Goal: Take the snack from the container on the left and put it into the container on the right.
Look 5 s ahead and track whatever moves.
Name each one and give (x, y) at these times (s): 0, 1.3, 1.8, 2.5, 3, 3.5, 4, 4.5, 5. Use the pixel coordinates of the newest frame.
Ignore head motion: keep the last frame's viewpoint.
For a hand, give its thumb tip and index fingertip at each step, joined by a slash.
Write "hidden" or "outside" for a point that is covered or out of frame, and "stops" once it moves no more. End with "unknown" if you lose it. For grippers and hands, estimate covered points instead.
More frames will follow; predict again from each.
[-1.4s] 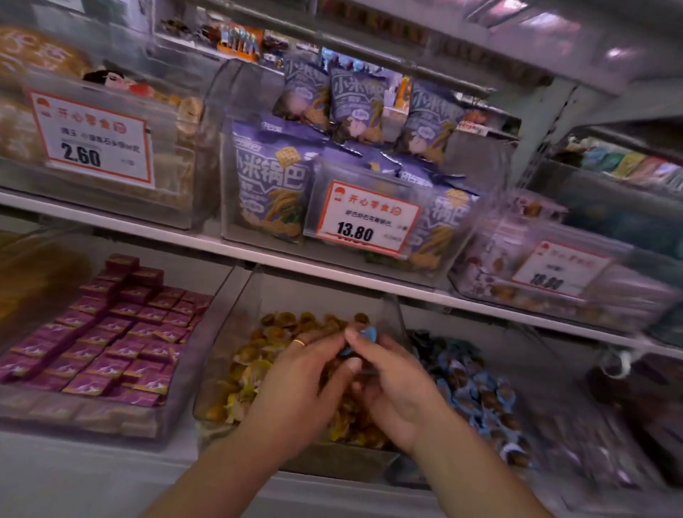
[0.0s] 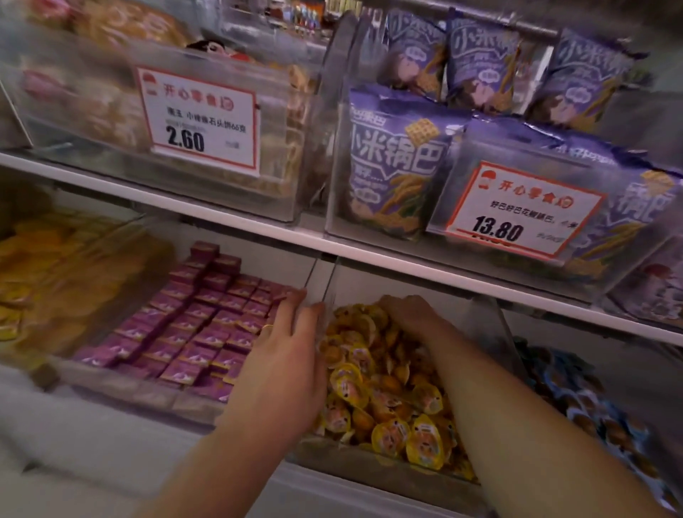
small blue egg-shaped snack pack: hidden hidden (376, 370) hidden hidden (343, 354) hidden hidden hidden
left hand: (315, 352)/(324, 305) (345, 375)/(370, 351) (373, 357)/(362, 311) (341, 393)/(346, 368) (337, 396)/(362, 373) (334, 338)/(364, 338) (318, 314)/(322, 326) (346, 335)/(348, 321) (351, 338)/(355, 328)
right hand: (378, 300)/(384, 314) (376, 340)/(376, 329) (397, 321)/(385, 320) (378, 372)/(355, 378) (375, 313)/(367, 310) (345, 374)/(336, 394) (386, 340)/(378, 328) (364, 362)/(367, 353) (395, 355)/(389, 354)

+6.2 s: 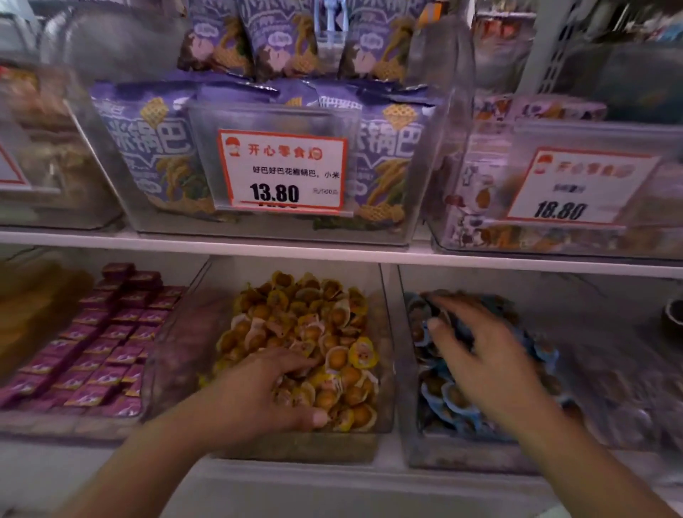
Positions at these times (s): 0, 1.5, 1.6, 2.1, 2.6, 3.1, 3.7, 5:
left hand: (326, 420)/(322, 361) (300, 363)/(289, 346) (308, 363)/(275, 351) (335, 363)/(344, 338) (273, 385)/(275, 393) (320, 327)/(318, 311) (330, 399)/(341, 381) (192, 370)/(171, 312)
right hand: (428, 322)/(422, 295) (382, 327)/(379, 298) (382, 327)/(380, 298) (382, 325)/(380, 298) (382, 328)/(378, 300) (379, 325)/(377, 300) (380, 326)/(375, 301) (212, 419)/(209, 369)

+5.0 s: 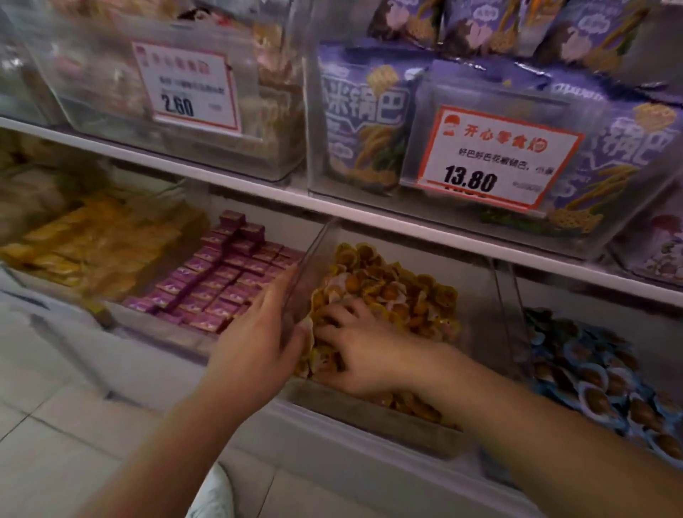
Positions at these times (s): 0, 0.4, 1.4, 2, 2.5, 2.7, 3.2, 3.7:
left hand: (305, 325)/(296, 268) (293, 316)/(294, 264) (304, 302)/(297, 261) (299, 312)/(301, 263) (302, 298)/(298, 262) stops
right hand: (313, 373)/(310, 327) (347, 373)/(324, 313) (388, 358)/(362, 319) (364, 379)/(370, 378) (337, 315)/(327, 291) (330, 331)/(326, 284) (377, 350)/(363, 337) (313, 333)/(320, 289)

